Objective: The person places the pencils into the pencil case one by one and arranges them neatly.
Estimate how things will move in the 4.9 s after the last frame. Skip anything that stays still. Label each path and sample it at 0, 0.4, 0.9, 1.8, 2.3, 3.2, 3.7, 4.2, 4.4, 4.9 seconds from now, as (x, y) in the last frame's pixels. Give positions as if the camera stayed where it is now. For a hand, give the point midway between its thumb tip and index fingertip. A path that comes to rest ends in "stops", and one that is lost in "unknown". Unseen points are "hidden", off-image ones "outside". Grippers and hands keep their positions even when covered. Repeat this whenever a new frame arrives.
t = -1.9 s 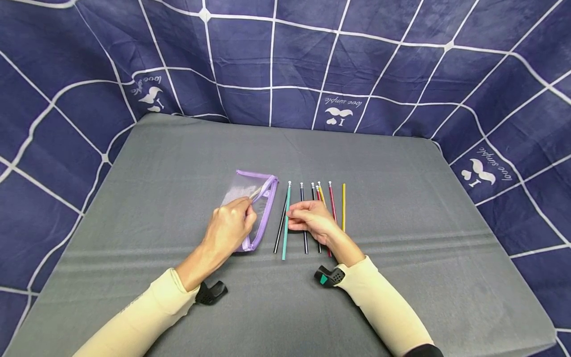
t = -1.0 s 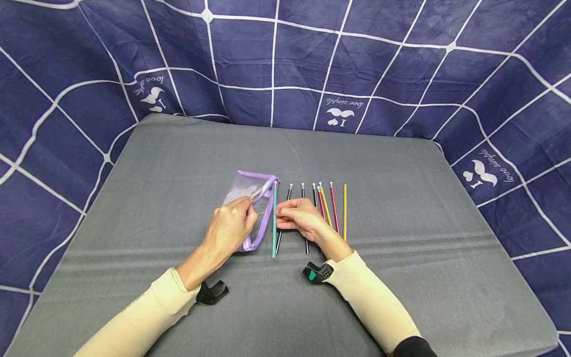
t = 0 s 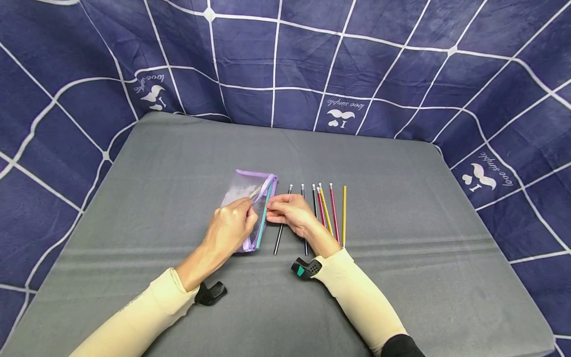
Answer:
teal pencil: (264, 216) (258, 216) (255, 208) hidden hidden hidden hidden hidden hidden hidden
right hand: (262, 206) (260, 203) (257, 203) (271, 201) (294, 195) (336, 199) (344, 202) (342, 209) (341, 211) (342, 215)

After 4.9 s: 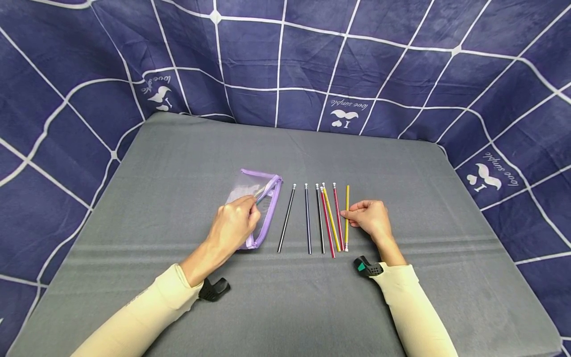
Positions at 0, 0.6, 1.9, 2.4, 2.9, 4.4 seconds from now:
yellow pencil: (347, 218) (348, 219) (336, 216) (321, 219) (313, 219) (284, 220)
right hand: (345, 214) (346, 214) (336, 212) (320, 213) (312, 213) (280, 215)

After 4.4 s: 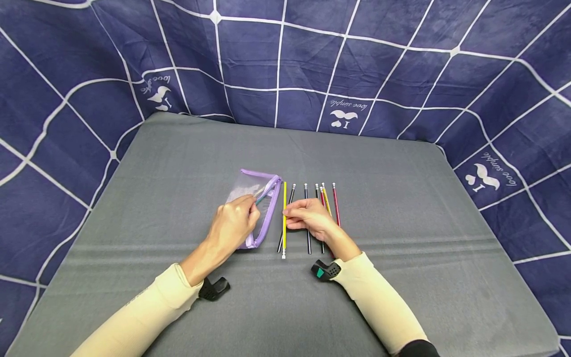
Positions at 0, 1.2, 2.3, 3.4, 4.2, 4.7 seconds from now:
yellow pencil: (285, 220) (270, 216) (260, 209) (235, 189) stops
right hand: (280, 215) (265, 207) (257, 203) (258, 199) (272, 200) (280, 200)

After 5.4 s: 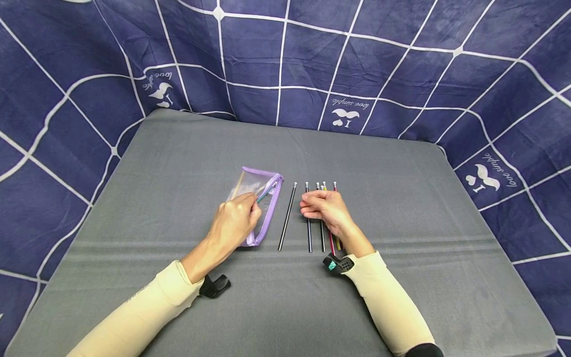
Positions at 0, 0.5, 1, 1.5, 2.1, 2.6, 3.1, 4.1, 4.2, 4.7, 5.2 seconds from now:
red pencil: (339, 215) (339, 215) (339, 215) (339, 215) (339, 215) (339, 216) (340, 216) (342, 215) (341, 215) (334, 214) (318, 214)
right hand: (300, 199) (312, 199) (331, 200) (340, 205) (336, 210) (336, 213) (338, 214) (341, 212) (340, 211) (332, 209) (317, 210)

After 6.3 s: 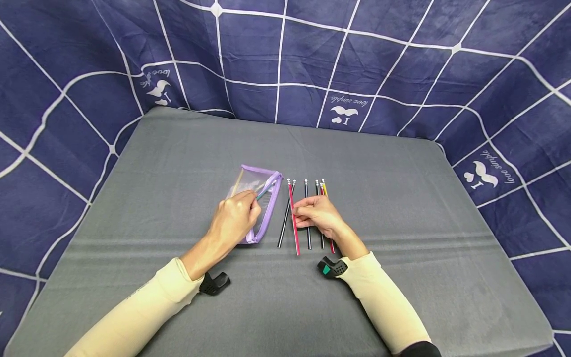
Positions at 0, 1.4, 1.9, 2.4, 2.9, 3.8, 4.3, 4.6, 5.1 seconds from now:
red pencil: (294, 217) (272, 213) (267, 212) (262, 210) (236, 185) stops
right hand: (290, 213) (267, 204) (263, 203) (258, 201) (257, 200) (263, 198) (275, 200) (284, 201) (300, 200)

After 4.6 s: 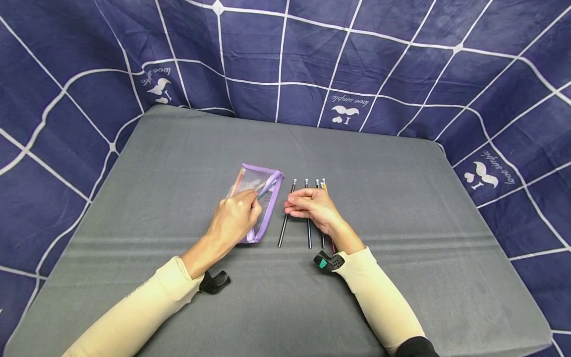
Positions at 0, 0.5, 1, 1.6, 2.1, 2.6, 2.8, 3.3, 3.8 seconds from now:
yellow pencil: (326, 187) (326, 187) (326, 187) (326, 187) (326, 187) (333, 215) (335, 217) stops
right hand: (285, 200) (301, 199) (317, 200) (330, 200) (330, 206) (330, 209) (333, 212) (336, 215) (337, 215)

